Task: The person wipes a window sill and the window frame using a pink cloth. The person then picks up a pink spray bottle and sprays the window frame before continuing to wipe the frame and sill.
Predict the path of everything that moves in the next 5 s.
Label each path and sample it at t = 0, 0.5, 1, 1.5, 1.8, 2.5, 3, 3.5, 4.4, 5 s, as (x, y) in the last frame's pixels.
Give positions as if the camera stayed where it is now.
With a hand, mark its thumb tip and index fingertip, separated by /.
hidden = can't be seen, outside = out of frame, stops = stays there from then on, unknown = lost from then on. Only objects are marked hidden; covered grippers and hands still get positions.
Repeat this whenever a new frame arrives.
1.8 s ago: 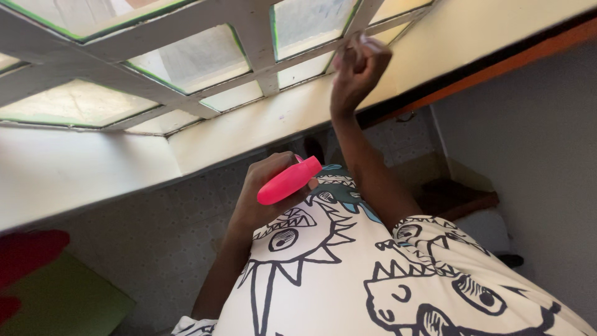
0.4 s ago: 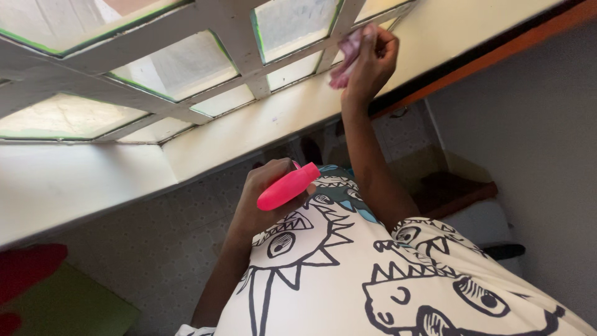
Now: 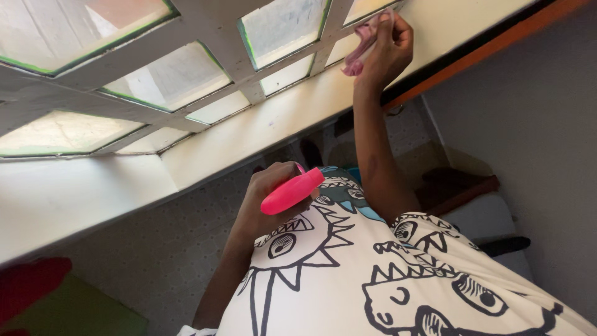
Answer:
pink cloth: (360, 49) (365, 40) (365, 49) (375, 37) (370, 43) (352, 64) (352, 68) (328, 85) stops
right hand: (383, 22)/(383, 20) (379, 29)/(396, 16) (389, 28)/(389, 19) (391, 30)/(399, 18) (388, 35)/(401, 22) (372, 42)/(381, 33) (367, 56)/(371, 50) (346, 64)/(340, 68) (339, 67)/(342, 67) (338, 65)/(340, 67)

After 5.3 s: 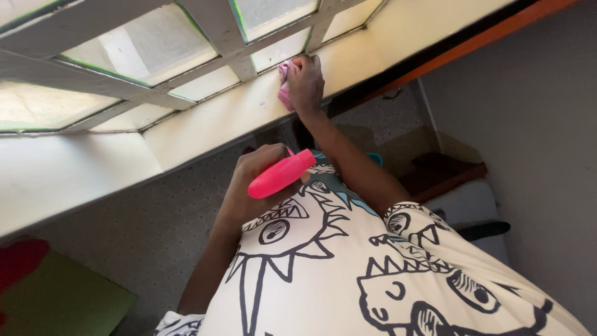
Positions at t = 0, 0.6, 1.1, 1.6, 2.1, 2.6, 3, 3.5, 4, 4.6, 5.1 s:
pink cloth: (285, 86) (290, 84) (311, 54) (307, 54) (303, 61) (305, 65) (308, 71) (258, 88) (245, 85) (243, 83) (248, 73)
pink spray bottle: (282, 175) (272, 172) (269, 176) (275, 177) (279, 179) (279, 181) (281, 180) (278, 179) (264, 180) (266, 182) (257, 183)
left hand: (306, 186)/(291, 174) (301, 181)/(287, 169) (299, 184)/(284, 171) (299, 186)/(285, 175) (302, 188)/(276, 180) (301, 189)/(276, 179) (302, 188)/(275, 180) (297, 190)/(273, 180) (288, 189)/(269, 177) (286, 192)/(267, 177) (279, 190)/(259, 183)
right hand: (299, 62)/(303, 62) (297, 64)/(303, 65) (330, 36)/(337, 36) (318, 37)/(330, 34) (314, 43)/(319, 37) (316, 48)/(320, 41) (321, 50)/(328, 45) (262, 78)/(277, 70) (257, 69)/(268, 65) (250, 67)/(263, 67) (257, 60)/(264, 56)

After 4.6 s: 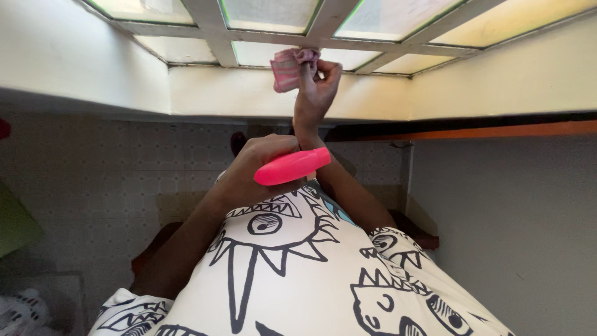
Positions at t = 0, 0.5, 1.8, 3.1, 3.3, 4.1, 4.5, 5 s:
pink cloth: (289, 69) (303, 63) (250, 53) (179, 53) (142, 56) (117, 73) (127, 81) (135, 89)
pink spray bottle: (292, 167) (283, 164) (255, 169) (88, 206) (88, 203) (107, 195) stops
left hand: (307, 184)/(296, 163) (301, 180)/(286, 165) (275, 178)/(261, 173) (111, 213)/(102, 206) (116, 208)/(104, 200) (132, 196)/(126, 193) (134, 194)/(126, 192) (133, 193)/(130, 189)
right hand: (304, 59)/(313, 65) (316, 56)/(326, 56) (242, 49)/(244, 44) (188, 40)/(189, 42) (153, 49)/(153, 43) (122, 80)/(113, 61) (131, 75)/(128, 59) (129, 70)/(127, 60)

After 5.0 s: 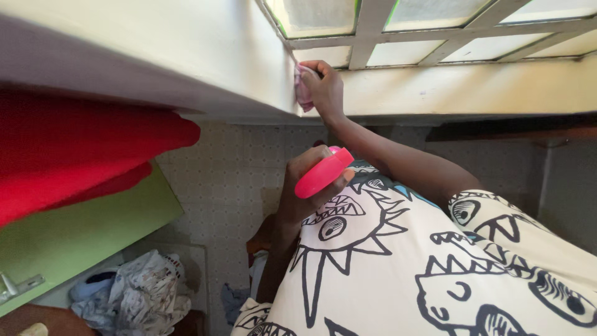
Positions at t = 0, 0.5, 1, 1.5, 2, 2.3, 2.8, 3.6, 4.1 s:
pink cloth: (304, 88) (288, 65) (314, 64) (352, 65) (347, 60) (334, 65) (351, 62) (360, 44) (356, 37)
pink spray bottle: (324, 173) (329, 174) (334, 173) (337, 174) (335, 174) (333, 175) (333, 175) (349, 169) (325, 168)
left hand: (345, 174)/(337, 171) (356, 175)/(344, 170) (359, 177)/(347, 172) (358, 178)/(348, 175) (360, 178)/(348, 174) (359, 179)/(345, 174) (360, 181)/(345, 175) (370, 178)/(355, 173) (349, 175)/(338, 173)
right hand: (304, 71)/(302, 63) (285, 60)/(292, 49) (313, 55)/(317, 50) (357, 50)/(362, 52) (344, 53)/(349, 47) (339, 52)/(344, 48) (355, 55)/(358, 52) (377, 33)/(383, 30) (371, 26)/(380, 21)

